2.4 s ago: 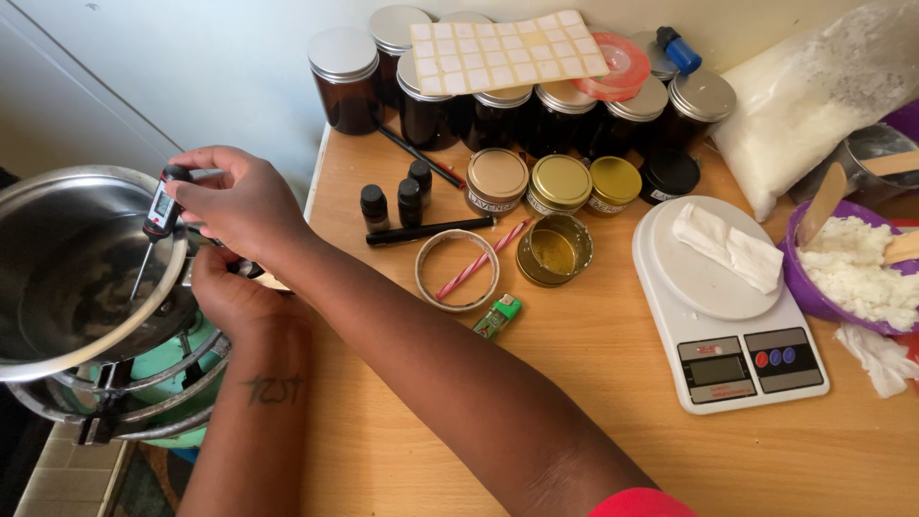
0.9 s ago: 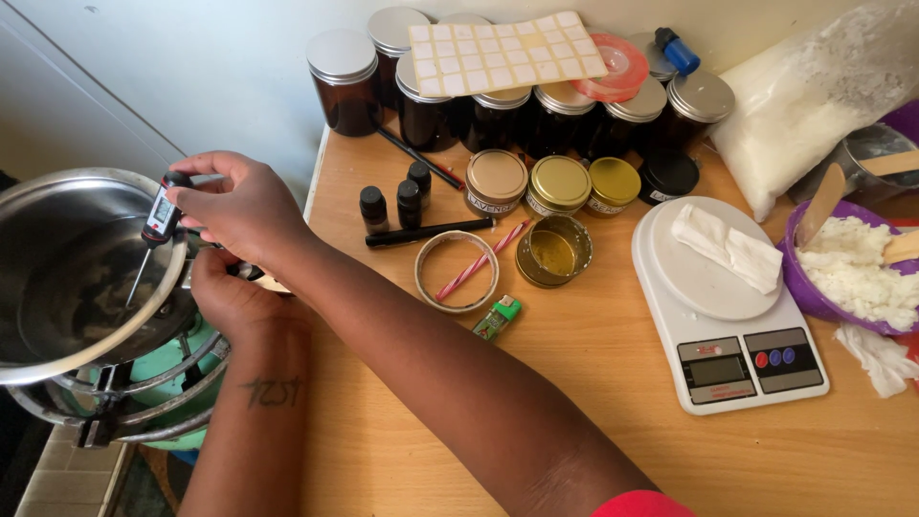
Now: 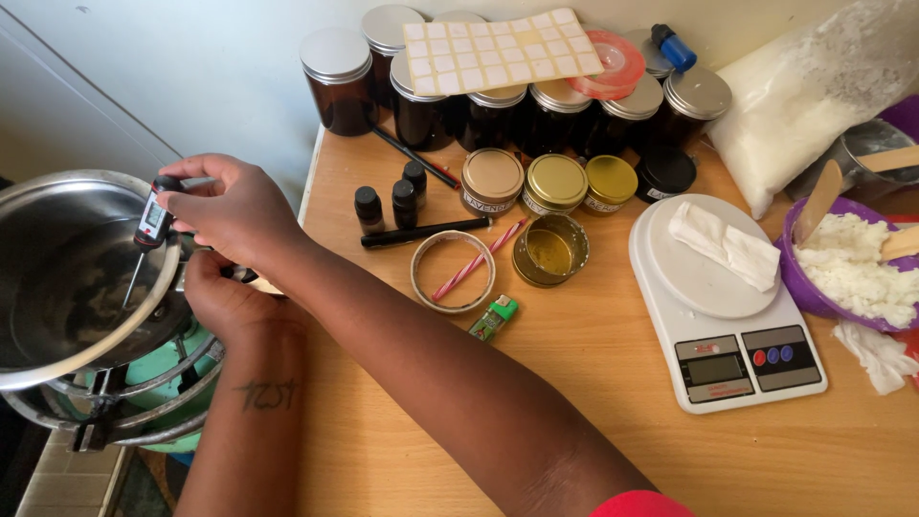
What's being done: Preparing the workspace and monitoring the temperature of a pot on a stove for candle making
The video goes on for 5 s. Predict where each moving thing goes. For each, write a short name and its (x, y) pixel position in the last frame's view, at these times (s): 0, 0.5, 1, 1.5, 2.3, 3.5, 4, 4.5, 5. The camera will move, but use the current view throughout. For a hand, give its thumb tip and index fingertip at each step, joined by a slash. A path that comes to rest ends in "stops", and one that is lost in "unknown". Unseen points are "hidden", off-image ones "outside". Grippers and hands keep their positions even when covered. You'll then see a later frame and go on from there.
left hand: (228, 257)/(219, 275) (226, 259)/(217, 279) (224, 259)/(214, 283) (228, 257)/(217, 284) (225, 247)/(213, 247) (224, 246)/(214, 249) (219, 242)/(213, 242) (219, 243)/(209, 236) (220, 240)/(211, 232)

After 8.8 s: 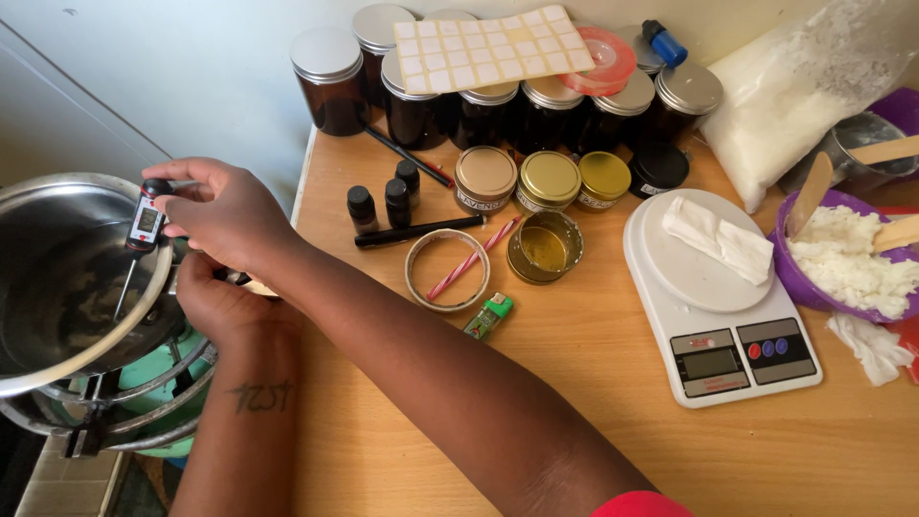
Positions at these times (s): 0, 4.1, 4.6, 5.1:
digital probe thermometer: (144, 228) (128, 207) (126, 199) (121, 200)
left hand: (217, 246)/(207, 247) (210, 267)/(211, 293) (210, 268)/(213, 294) (205, 260)/(213, 273)
right hand: (160, 198)/(140, 176) (138, 171)/(126, 143) (137, 167)/(124, 140) (121, 173)/(117, 151)

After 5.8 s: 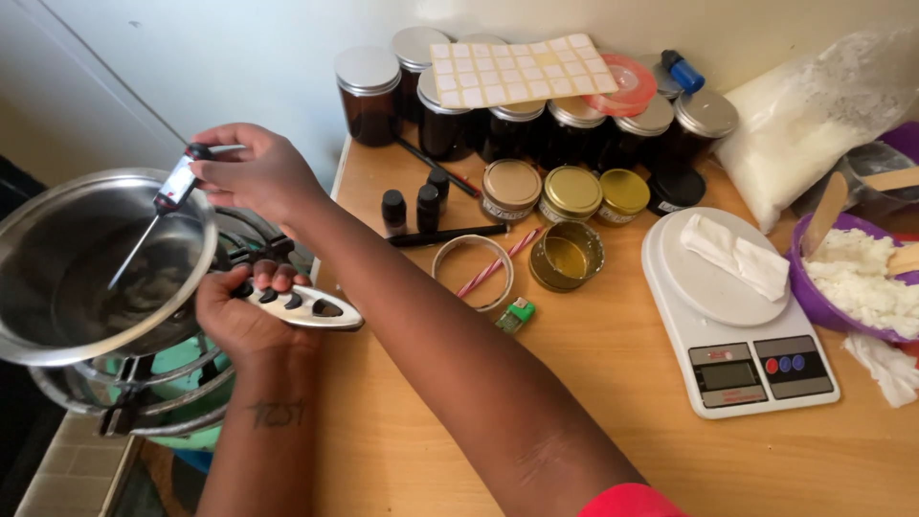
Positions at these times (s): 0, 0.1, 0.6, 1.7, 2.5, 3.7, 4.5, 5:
digital probe thermometer: (172, 192) (172, 190) (183, 178) (184, 182) (196, 175) (185, 182) (183, 190) (185, 191)
stainless steel saucepan: (106, 267) (106, 266) (120, 258) (133, 259) (133, 256) (121, 260) (132, 257) (131, 257)
left hand: (243, 272)/(246, 278) (242, 273)/(246, 280) (237, 286)/(240, 286) (243, 278)/(245, 290) (243, 286)/(238, 297) stops
right hand: (195, 166)/(198, 140) (201, 167)/(206, 143) (204, 155)/(209, 129) (199, 164)/(191, 129) (212, 153)/(205, 121) (203, 163)/(196, 129) (192, 166)/(185, 134) (193, 165)/(187, 135)

